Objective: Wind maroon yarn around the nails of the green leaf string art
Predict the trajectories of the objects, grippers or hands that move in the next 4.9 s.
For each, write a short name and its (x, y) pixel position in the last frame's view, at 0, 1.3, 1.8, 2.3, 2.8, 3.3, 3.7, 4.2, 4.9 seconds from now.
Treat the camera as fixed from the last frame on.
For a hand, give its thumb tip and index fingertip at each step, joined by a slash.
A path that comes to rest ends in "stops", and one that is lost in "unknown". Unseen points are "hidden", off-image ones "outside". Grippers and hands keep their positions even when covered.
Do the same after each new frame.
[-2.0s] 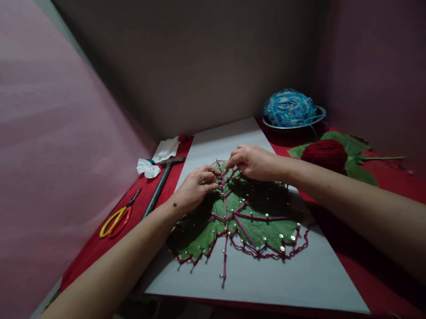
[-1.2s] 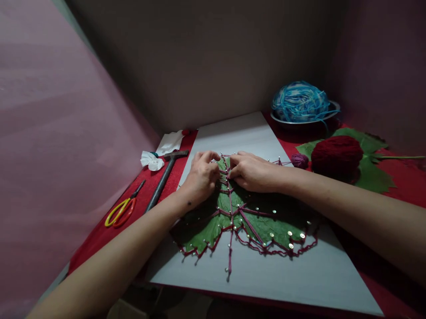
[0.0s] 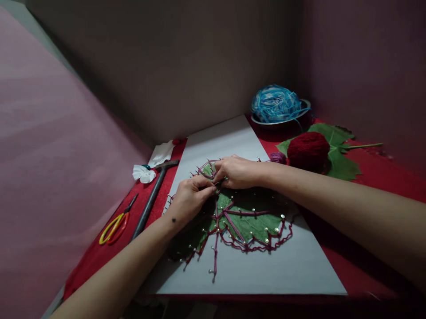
maroon yarn strand: (217, 186) (213, 187) (212, 189) (212, 187) (212, 186) (211, 184) (209, 181) (213, 178) (212, 182)
left hand: (215, 188)/(214, 195) (213, 190)/(210, 195) (207, 192)/(208, 200) (206, 189)/(207, 197) (209, 193)/(209, 202) (208, 193)/(208, 202) (202, 184)/(205, 191) (210, 176)/(209, 184) (206, 180)/(206, 186)
right hand: (224, 183)/(214, 188) (227, 186)/(214, 189) (227, 186)/(216, 193) (225, 186)/(220, 196) stops

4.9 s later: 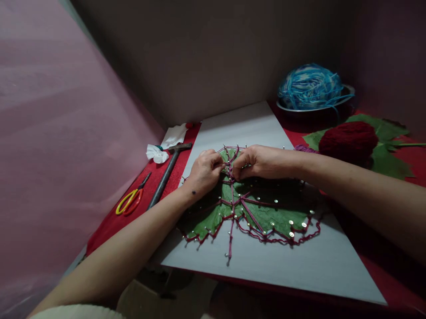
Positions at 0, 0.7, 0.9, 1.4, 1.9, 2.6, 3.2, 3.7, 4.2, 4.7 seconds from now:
maroon yarn strand: (229, 167) (244, 159) (236, 158) (261, 136) (263, 159) (227, 169) (222, 170) (220, 170) (220, 169) (215, 163)
small purple-maroon yarn ball: (304, 150) (297, 152) (294, 152) (287, 154) (282, 151) (282, 151) hidden hidden hidden hidden
left hand: (222, 165)/(221, 171) (232, 162)/(230, 170) (224, 160)/(224, 167) (237, 163)/(234, 169) (234, 176)/(233, 186) (228, 181)/(226, 190) (221, 183)/(218, 189) (222, 185)/(219, 191) (220, 180)/(216, 185) (213, 168)/(212, 173)
right hand: (238, 177)/(238, 185) (258, 158)/(254, 164) (253, 152)/(249, 158) (289, 114)/(286, 118) unknown

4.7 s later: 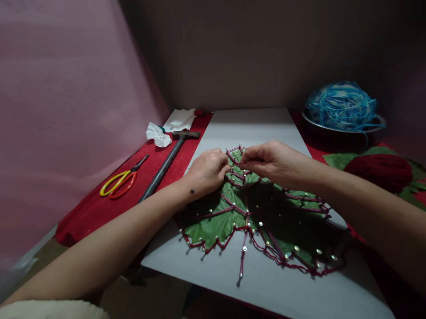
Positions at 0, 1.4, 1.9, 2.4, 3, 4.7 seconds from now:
maroon yarn strand: (235, 163) (246, 171) (243, 168) (228, 151) (228, 153) (218, 150)
left hand: (228, 167)/(226, 172) (228, 171)/(237, 170) (236, 173)/(237, 178) unknown
right hand: (241, 166)/(244, 175) (271, 172)/(265, 181) (258, 171)/(255, 177) (233, 146)/(233, 150) (236, 152)/(235, 156) (220, 147)/(216, 151)

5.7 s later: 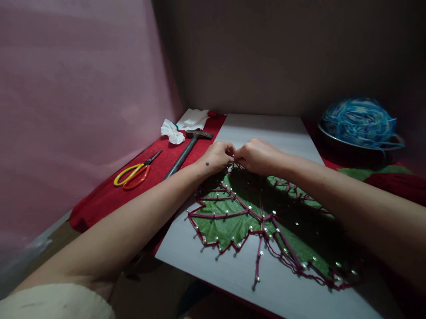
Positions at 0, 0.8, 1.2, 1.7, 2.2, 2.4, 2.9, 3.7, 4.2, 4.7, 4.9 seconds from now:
maroon yarn strand: (234, 159) (231, 153) (235, 154) (239, 159) (240, 158) (239, 159) (240, 162) (243, 163) (238, 163) (243, 166) (243, 166)
right hand: (241, 161)/(237, 166) (233, 150)/(231, 153) (240, 153)/(236, 156) (249, 161)/(245, 164) (249, 161)/(244, 165) (248, 163)/(241, 165) (249, 166)/(242, 170) (252, 169)/(249, 173) stops

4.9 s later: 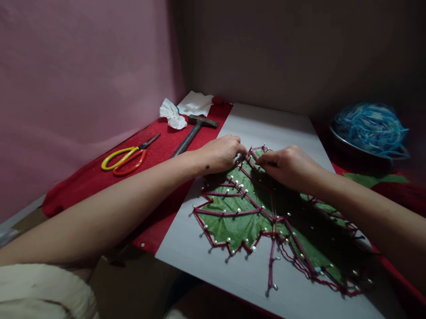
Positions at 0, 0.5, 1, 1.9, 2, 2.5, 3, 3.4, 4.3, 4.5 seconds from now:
maroon yarn strand: (253, 161) (251, 162) (250, 164) (252, 159) (253, 157) (261, 154) (254, 156) (251, 160) stops
left hand: (232, 155)/(246, 158) (234, 156)/(250, 163) (242, 157)/(245, 161) (246, 162)/(250, 164) (247, 157)/(249, 161) unknown
right hand: (265, 164)/(257, 168) (261, 166)/(254, 172) (259, 168)/(253, 175) (255, 160)/(251, 164) (255, 156)/(253, 159) (261, 154)/(252, 157) (262, 163)/(254, 166) (266, 165)/(253, 164) (265, 167)/(256, 170) (264, 167)/(255, 171)

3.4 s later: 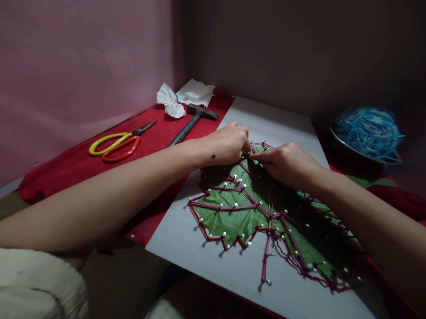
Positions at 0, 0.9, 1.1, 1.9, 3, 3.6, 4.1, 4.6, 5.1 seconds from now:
maroon yarn strand: (250, 155) (252, 157) (250, 156) (248, 157) (255, 163) (258, 164) (258, 169) (268, 176) (275, 175)
left hand: (242, 150)/(246, 158) (242, 160)/(240, 165) (241, 155)/(244, 161) (224, 148)/(238, 153) (248, 165)/(250, 171) (246, 164)/(252, 170) (241, 164)/(250, 173) (245, 166)/(249, 173) (248, 166)/(258, 171)
right hand: (265, 161)/(251, 160) (264, 164)/(254, 166) (263, 164)/(253, 167) (267, 165)/(252, 166) (263, 164)/(256, 167) (265, 166)/(258, 168) (268, 175)/(258, 177) (277, 178)/(268, 180) (283, 177)/(276, 178)

